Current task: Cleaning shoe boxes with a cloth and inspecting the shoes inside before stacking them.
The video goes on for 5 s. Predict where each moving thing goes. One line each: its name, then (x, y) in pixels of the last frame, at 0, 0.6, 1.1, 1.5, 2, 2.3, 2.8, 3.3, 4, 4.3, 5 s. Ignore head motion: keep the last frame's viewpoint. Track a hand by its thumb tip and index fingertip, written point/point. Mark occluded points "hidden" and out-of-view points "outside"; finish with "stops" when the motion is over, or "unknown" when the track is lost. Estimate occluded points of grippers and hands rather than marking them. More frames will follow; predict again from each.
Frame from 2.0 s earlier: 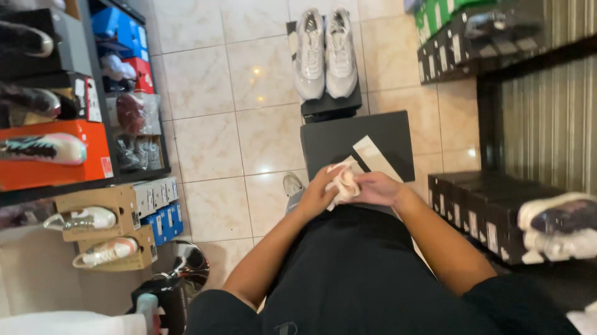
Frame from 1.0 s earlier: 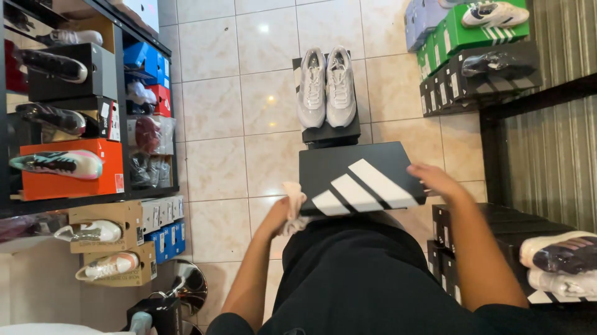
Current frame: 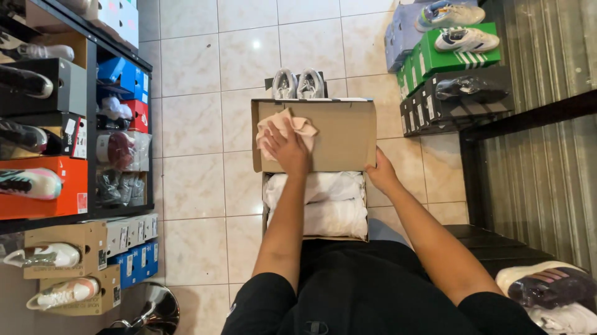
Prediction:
pale peach cloth: (285, 130) (317, 125) (281, 170) (228, 232) (307, 239) (397, 219) (408, 209) (417, 226) (433, 189) (430, 205) (302, 194)
black Adidas shoe box: (315, 172) (314, 170) (315, 180) (312, 210) (374, 216) (460, 190) (449, 194) (445, 207) stops
black Adidas shoe box: hidden hidden hidden hidden (282, 204) (282, 204) (282, 204) (282, 204) (282, 204) (282, 204) (334, 217)
left hand: (304, 134)/(294, 118) (329, 137)/(323, 122) (272, 173)/(277, 162) (236, 210)/(239, 212) (333, 218)/(325, 224) (413, 203)/(397, 194) (408, 196)/(408, 199) (416, 215)/(417, 218) (435, 175)/(431, 176) (408, 193)/(407, 186) (277, 210)/(273, 204)
right hand: (367, 167)/(369, 143) (368, 167)/(369, 147) (368, 187)/(373, 167) (348, 209)/(365, 201) (422, 207)/(427, 207) (502, 188)/(503, 187) (474, 197)/(479, 196) (464, 208)/(479, 208) (442, 183)/(441, 187) (440, 200)/(435, 197) (294, 205)/(288, 192)

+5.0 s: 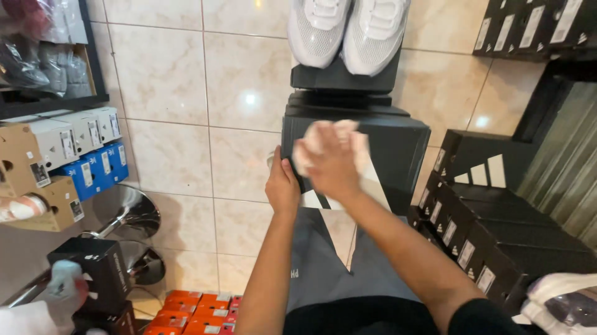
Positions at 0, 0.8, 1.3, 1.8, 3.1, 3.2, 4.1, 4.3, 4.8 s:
pale peach cloth: (328, 144) (408, 129) (388, 166) (402, 183) (313, 236) (329, 222) (291, 205) (293, 219) (329, 92)
black Adidas shoe box: (354, 163) (351, 171) (353, 171) (345, 171) (357, 163) (357, 163) (363, 167) (364, 172) (386, 127)
left hand: (284, 160)/(278, 147) (286, 159)/(280, 147) (288, 160)/(284, 147) (288, 157)/(283, 145) (303, 224)/(300, 191) (330, 270)/(337, 229) (296, 190)/(287, 187) (296, 200)/(287, 200) (347, 111)/(304, 78)
right hand: (313, 160)/(307, 138) (375, 117)/(379, 116) (357, 180)/(351, 159) (367, 195)/(369, 172) (321, 233)/(314, 223) (340, 228)/(319, 219) (379, 179)/(436, 150) (393, 180)/(438, 148) (450, 133)/(459, 103)

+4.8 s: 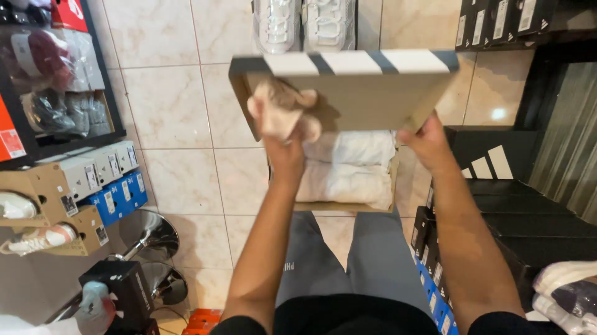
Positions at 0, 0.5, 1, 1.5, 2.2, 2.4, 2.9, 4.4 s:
pale peach cloth: (283, 110) (284, 72) (295, 67) (294, 67) (204, 188) (216, 195) (274, 222) (457, 190)
black Adidas shoe box: (338, 135) (334, 133) (332, 132) (330, 134) (330, 177) (326, 184) (349, 185) (503, 168)
left hand: (301, 125)/(259, 101) (328, 82)/(311, 76) (337, 86)/(328, 67) (337, 80)/(315, 59) (183, 180)/(211, 158) (215, 177)/(216, 172) (298, 199)/(287, 193) (468, 177)/(453, 173)
right hand: (408, 133)/(415, 105) (391, 126)/(404, 101) (391, 127)/(400, 106) (389, 129)/(398, 110) (396, 177)/(397, 151) (401, 176)/(403, 163) (390, 171)/(408, 164) (543, 156)/(550, 153)

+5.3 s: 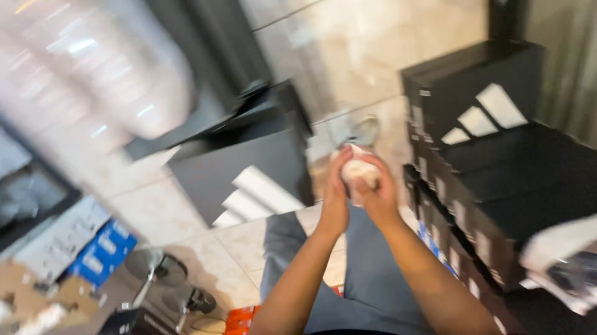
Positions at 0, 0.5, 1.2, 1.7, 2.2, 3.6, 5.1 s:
pale peach cloth: (359, 172) (221, 158) (205, 156) (257, 127) (272, 142) (281, 204) (224, 246)
black Adidas shoe box: (244, 181) (238, 183) (233, 190) (235, 186) (227, 189) (226, 184) (241, 197)
left hand: (335, 177)/(347, 155) (204, 201)/(201, 194) (212, 199)/(205, 195) (209, 200)/(203, 194) (199, 204)/(198, 193) (198, 204)/(193, 191) (211, 239)/(218, 233)
right hand: (349, 182)/(361, 153) (213, 184)/(207, 161) (184, 159)/(206, 150) (256, 141)/(250, 119) (264, 170)/(255, 144) (293, 191)/(279, 196) (285, 183)/(305, 157)

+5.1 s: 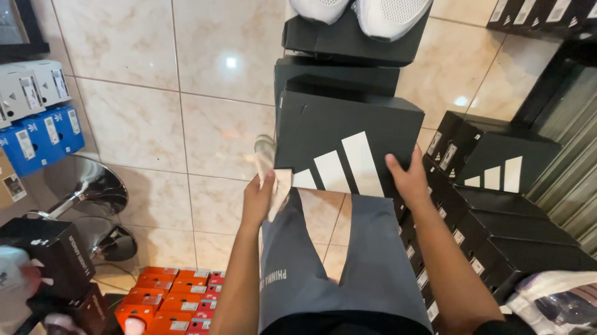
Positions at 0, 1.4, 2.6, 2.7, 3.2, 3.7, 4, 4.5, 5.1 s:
pale peach cloth: (276, 189) (425, 97) (277, 163) (216, 174) (260, 151) (334, 194) (427, 211) (467, 195) (472, 199)
black Adidas shoe box: (347, 146) (338, 107) (344, 142) (319, 145) (328, 139) (372, 158) (457, 166) (495, 181) (499, 176)
left hand: (273, 176)/(269, 173) (433, 116)/(450, 103) (265, 162)/(272, 154) (199, 165)/(212, 168) (278, 125)/(268, 110) (354, 176)/(337, 167) (447, 186)/(427, 173) (485, 179)/(468, 172) (487, 182)/(468, 173)
right hand: (387, 153)/(409, 139) (429, 132)/(432, 117) (410, 188)/(420, 164) (402, 181)/(391, 173) (355, 158)/(411, 147) (451, 145)/(446, 144) (559, 152)/(548, 152) (584, 170)/(580, 172) (580, 162)/(594, 159)

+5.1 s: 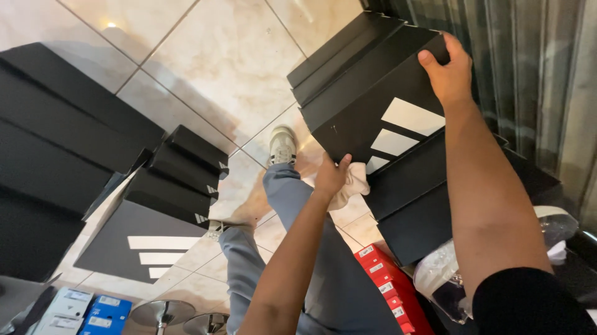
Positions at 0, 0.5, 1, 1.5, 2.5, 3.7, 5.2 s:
pale peach cloth: (351, 184) (335, 188) (189, 275) (146, 226) (123, 229) (180, 201) (136, 269)
black Adidas shoe box: (382, 112) (390, 115) (395, 112) stops
black Adidas shoe box: (145, 240) (145, 240) (145, 240) (158, 226) (170, 235) (166, 237) (167, 227)
left hand: (349, 158)/(335, 153) (338, 167)/(322, 153) (177, 278)/(185, 265) (128, 271)/(119, 265) (140, 269)/(129, 264) (130, 277)/(118, 264) (117, 276)/(129, 263)
right hand: (424, 57)/(439, 35) (430, 49)/(460, 26) (198, 285)/(188, 260) (149, 241)/(137, 225) (108, 236)/(112, 220) (189, 220)/(177, 206) (174, 238)/(171, 210)

